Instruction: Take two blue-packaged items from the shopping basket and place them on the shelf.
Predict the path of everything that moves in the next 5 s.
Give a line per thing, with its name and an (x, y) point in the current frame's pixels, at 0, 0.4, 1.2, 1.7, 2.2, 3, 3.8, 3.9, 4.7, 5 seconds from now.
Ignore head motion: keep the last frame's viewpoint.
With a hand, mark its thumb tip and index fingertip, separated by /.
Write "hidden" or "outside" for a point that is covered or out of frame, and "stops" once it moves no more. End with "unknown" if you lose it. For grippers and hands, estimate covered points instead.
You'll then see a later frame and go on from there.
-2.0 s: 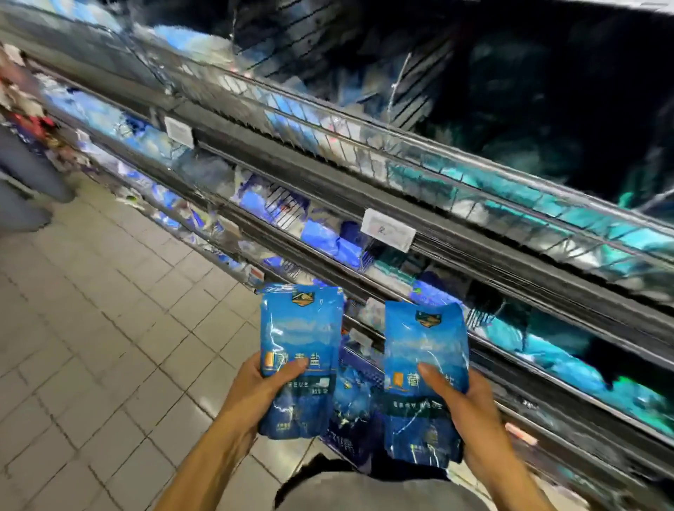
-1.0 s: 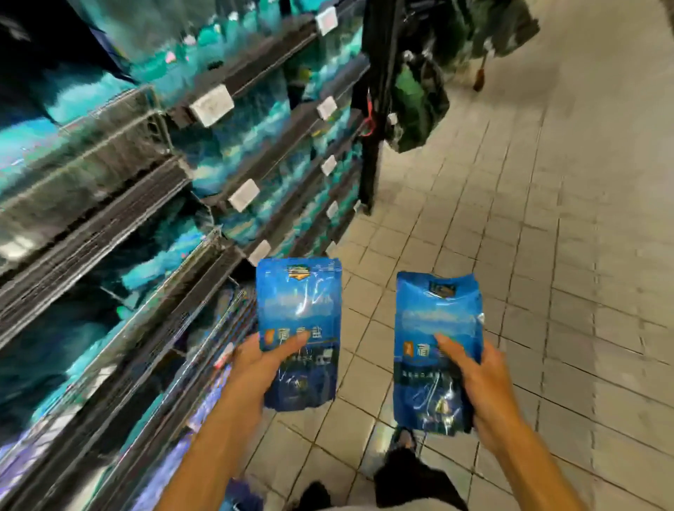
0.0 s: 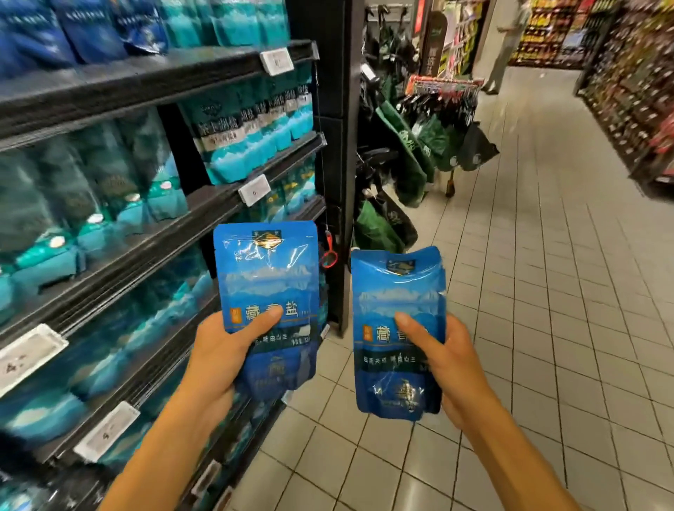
blue salt pouch: (270, 308) (222, 163) outside outside outside outside hidden hidden hidden hidden
blue salt pouch: (398, 332) (326, 163) outside outside outside outside hidden hidden hidden hidden
left hand: (278, 309)/(276, 298) (227, 166)/(225, 162) outside (72, 51)/(19, 52) (65, 44)/(15, 56) outside (82, 391)/(101, 380) (105, 429)/(119, 422) outside outside
right hand: (400, 317)/(399, 303) (330, 154)/(325, 147) outside (114, 23)/(105, 14) (109, 27)/(141, 45) (130, 9)/(133, 11) (202, 275)/(207, 280) (219, 310)/(226, 312) outside/(227, 508) outside

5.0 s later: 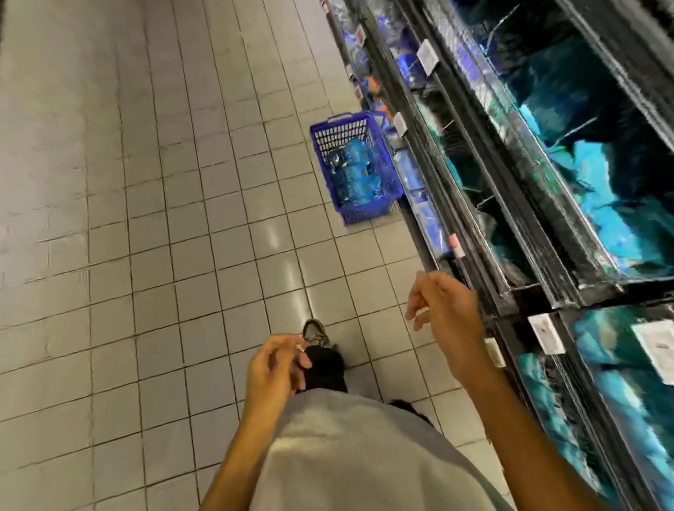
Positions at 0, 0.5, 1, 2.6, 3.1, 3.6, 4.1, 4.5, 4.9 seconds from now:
blue salt pouch: hidden hidden hidden (355, 161) (354, 164) (334, 157) (307, 67) outside (376, 43)
blue salt pouch: hidden hidden hidden (361, 195) (360, 192) (356, 159) (356, 72) (392, 19) (397, 68)
left hand: (290, 341)/(304, 346) (270, 173)/(279, 179) (281, 92)/(291, 98) unknown
right hand: (416, 276)/(414, 301) (395, 225)/(390, 231) (386, 90)/(388, 103) (343, 193)/(345, 207) (345, 189)/(350, 199) (347, 150)/(353, 159) (347, 62)/(354, 58) (378, 6)/outside (382, 22)/(406, 59)

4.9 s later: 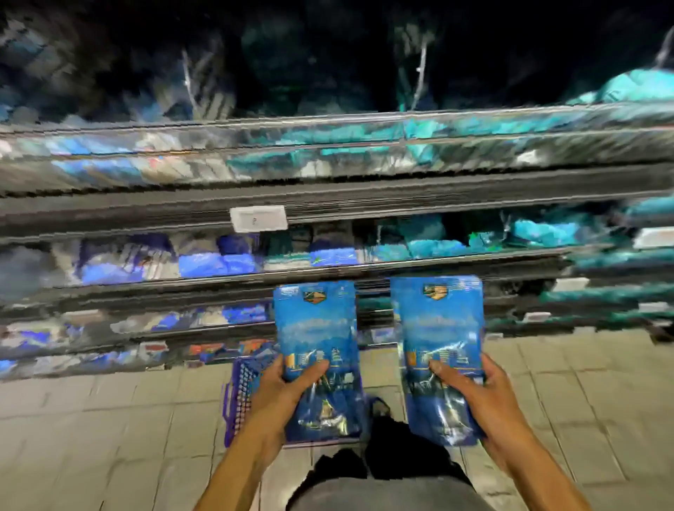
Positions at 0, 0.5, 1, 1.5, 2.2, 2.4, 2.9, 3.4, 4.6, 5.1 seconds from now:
blue salt pouch: (318, 360) (561, 389) outside outside outside outside outside outside outside outside
blue salt pouch: (439, 358) outside outside outside outside outside outside outside outside outside
left hand: (325, 369)/(315, 352) (606, 419)/(581, 392) outside outside outside outside outside outside outside outside
right hand: (431, 371)/(434, 347) outside outside outside outside outside outside outside outside outside

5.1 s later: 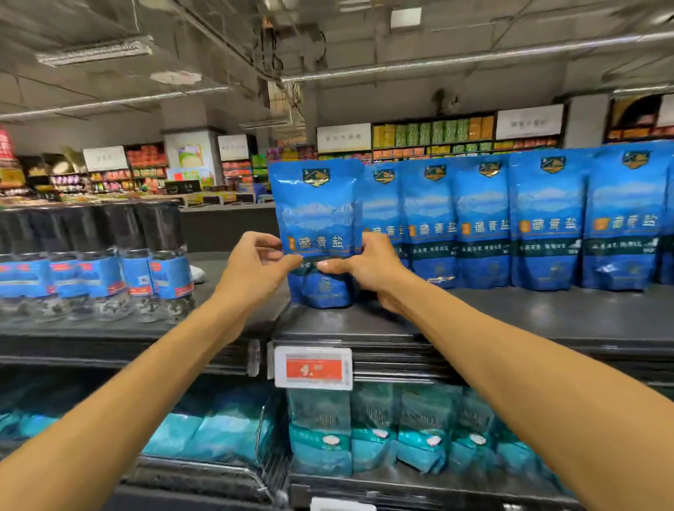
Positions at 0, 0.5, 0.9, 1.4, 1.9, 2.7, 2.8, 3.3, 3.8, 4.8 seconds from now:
left hand: (298, 255)/(281, 243) (315, 260)/(305, 255) (313, 239)/(318, 257) (308, 205)/(312, 232) (307, 218)/(300, 239) (206, 373)/(218, 379) (170, 454)/(186, 456) outside unknown
right hand: (318, 270)/(323, 252) (322, 267)/(340, 253) (338, 272)/(340, 255) (333, 295)/(339, 266) (336, 292)/(359, 267) (324, 384)/(327, 382) (306, 434)/(314, 439) outside outside outside

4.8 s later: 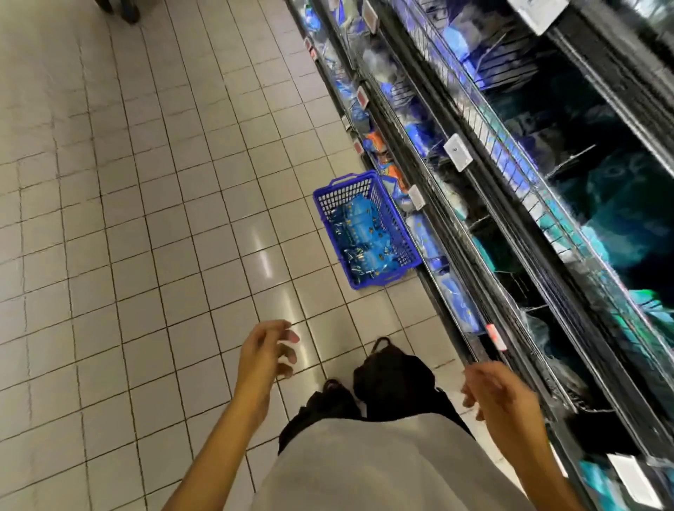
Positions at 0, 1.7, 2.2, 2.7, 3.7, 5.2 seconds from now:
blue salt pouch: hidden (358, 215) (354, 209) (347, 200) (356, 7) outside
blue salt pouch: hidden (363, 243) (363, 242) (371, 248) (434, 105) outside

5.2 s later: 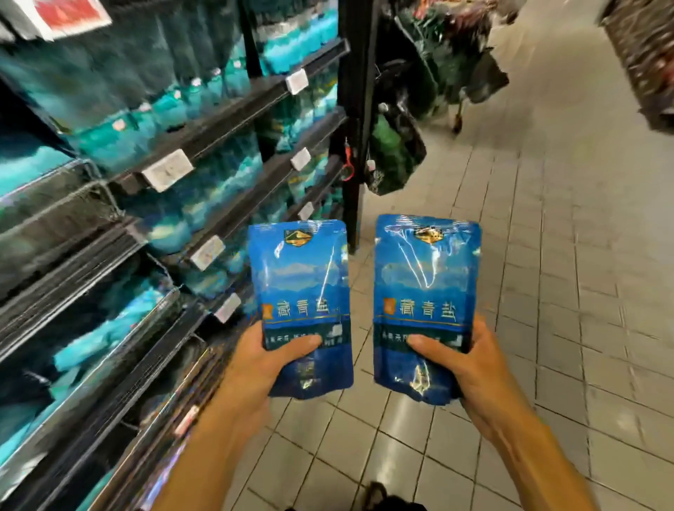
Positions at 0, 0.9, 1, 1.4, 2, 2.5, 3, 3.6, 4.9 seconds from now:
blue salt pouch: (302, 308) (206, 30) (184, 2) outside outside outside outside outside hidden
blue salt pouch: (424, 308) (305, 52) (281, 19) outside outside outside outside outside hidden
left hand: (317, 341)/(309, 315) (230, 59)/(221, 54) (210, 28)/(199, 23) outside outside outside outside outside (239, 340)/(257, 318)
right hand: (401, 347)/(422, 309) (300, 67)/(303, 47) (274, 36)/(278, 15) outside outside outside outside outside (265, 235)/(272, 243)

